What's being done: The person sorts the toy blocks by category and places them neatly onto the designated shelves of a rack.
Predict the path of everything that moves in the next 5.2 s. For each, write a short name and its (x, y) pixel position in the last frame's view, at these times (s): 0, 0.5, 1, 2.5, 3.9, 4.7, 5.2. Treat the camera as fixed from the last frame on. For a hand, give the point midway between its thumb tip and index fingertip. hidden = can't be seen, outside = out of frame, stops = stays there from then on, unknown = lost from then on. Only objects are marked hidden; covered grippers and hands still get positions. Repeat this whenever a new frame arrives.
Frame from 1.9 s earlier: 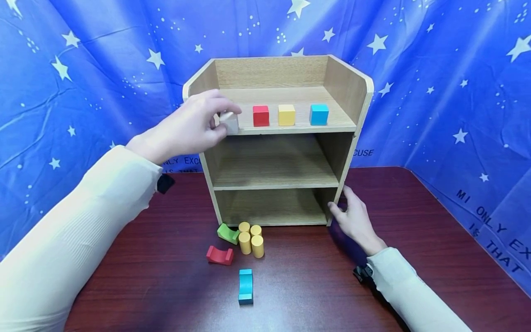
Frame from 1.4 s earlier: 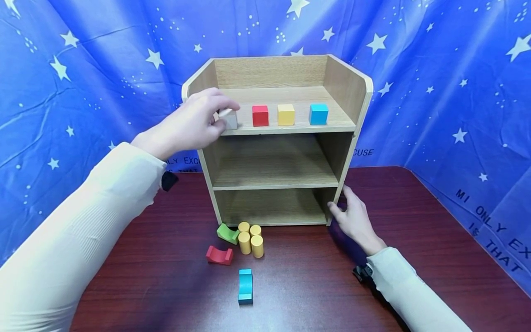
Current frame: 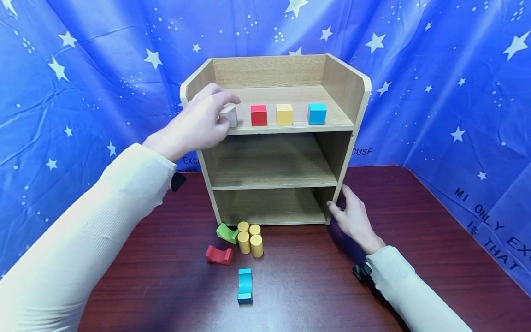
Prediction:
left hand: (233, 109) (230, 107) (225, 119) (229, 180) (237, 234) (246, 257) (252, 270)

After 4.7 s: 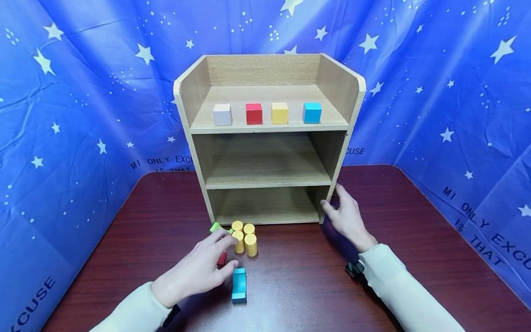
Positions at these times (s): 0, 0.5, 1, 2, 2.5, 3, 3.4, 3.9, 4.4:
teal arch block: (239, 286) (239, 286) (240, 284) (241, 282) (242, 280) (243, 278) (244, 275) (246, 258) (250, 232)
left hand: (240, 256) (246, 269) (252, 282) (254, 281) (249, 281) (246, 281) (248, 278) (252, 261) (257, 234)

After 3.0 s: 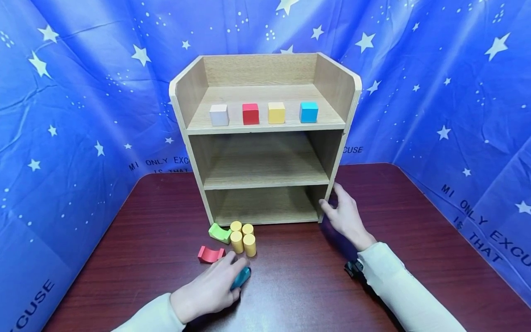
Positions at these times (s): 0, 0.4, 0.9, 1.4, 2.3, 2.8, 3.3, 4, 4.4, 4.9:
teal arch block: (241, 279) (243, 275) (244, 258) (248, 232) (263, 205) (276, 194) (285, 184) (299, 175) (302, 172) (305, 171)
left hand: (245, 281) (247, 278) (251, 261) (255, 234) (271, 207) (284, 195) (294, 184) (306, 176) (310, 172) (313, 171)

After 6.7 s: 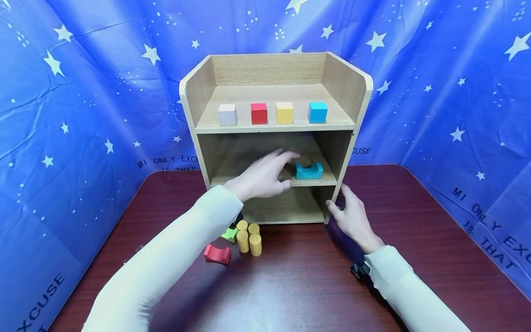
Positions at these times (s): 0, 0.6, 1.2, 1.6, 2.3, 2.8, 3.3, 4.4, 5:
left hand: (299, 168) (283, 181) (270, 194) (261, 204) (244, 219) (235, 228) (232, 238) (228, 256) (229, 256)

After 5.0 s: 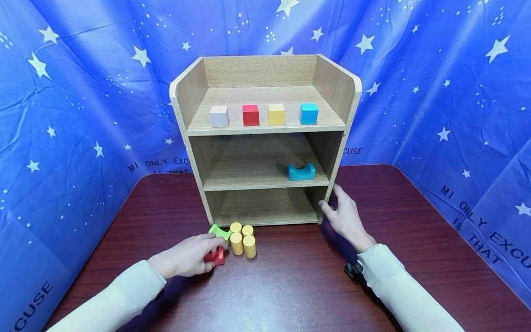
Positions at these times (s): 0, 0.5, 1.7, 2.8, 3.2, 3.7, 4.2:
red arch block: (214, 257) (213, 258) (213, 257) (208, 243) (209, 237) (217, 226) (229, 216)
left hand: (223, 259) (221, 261) (218, 261) (213, 246) (216, 241) (223, 230) (235, 220)

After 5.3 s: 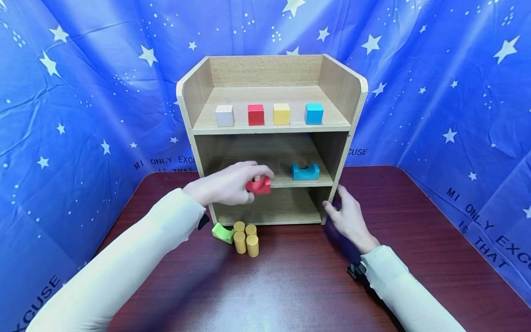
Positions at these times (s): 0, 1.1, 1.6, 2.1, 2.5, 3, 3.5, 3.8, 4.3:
red arch block: (259, 186) (272, 174) stops
left hand: (266, 187) (279, 174) (281, 175) (281, 174) (280, 171) (271, 170) (261, 178) (255, 186) (246, 201)

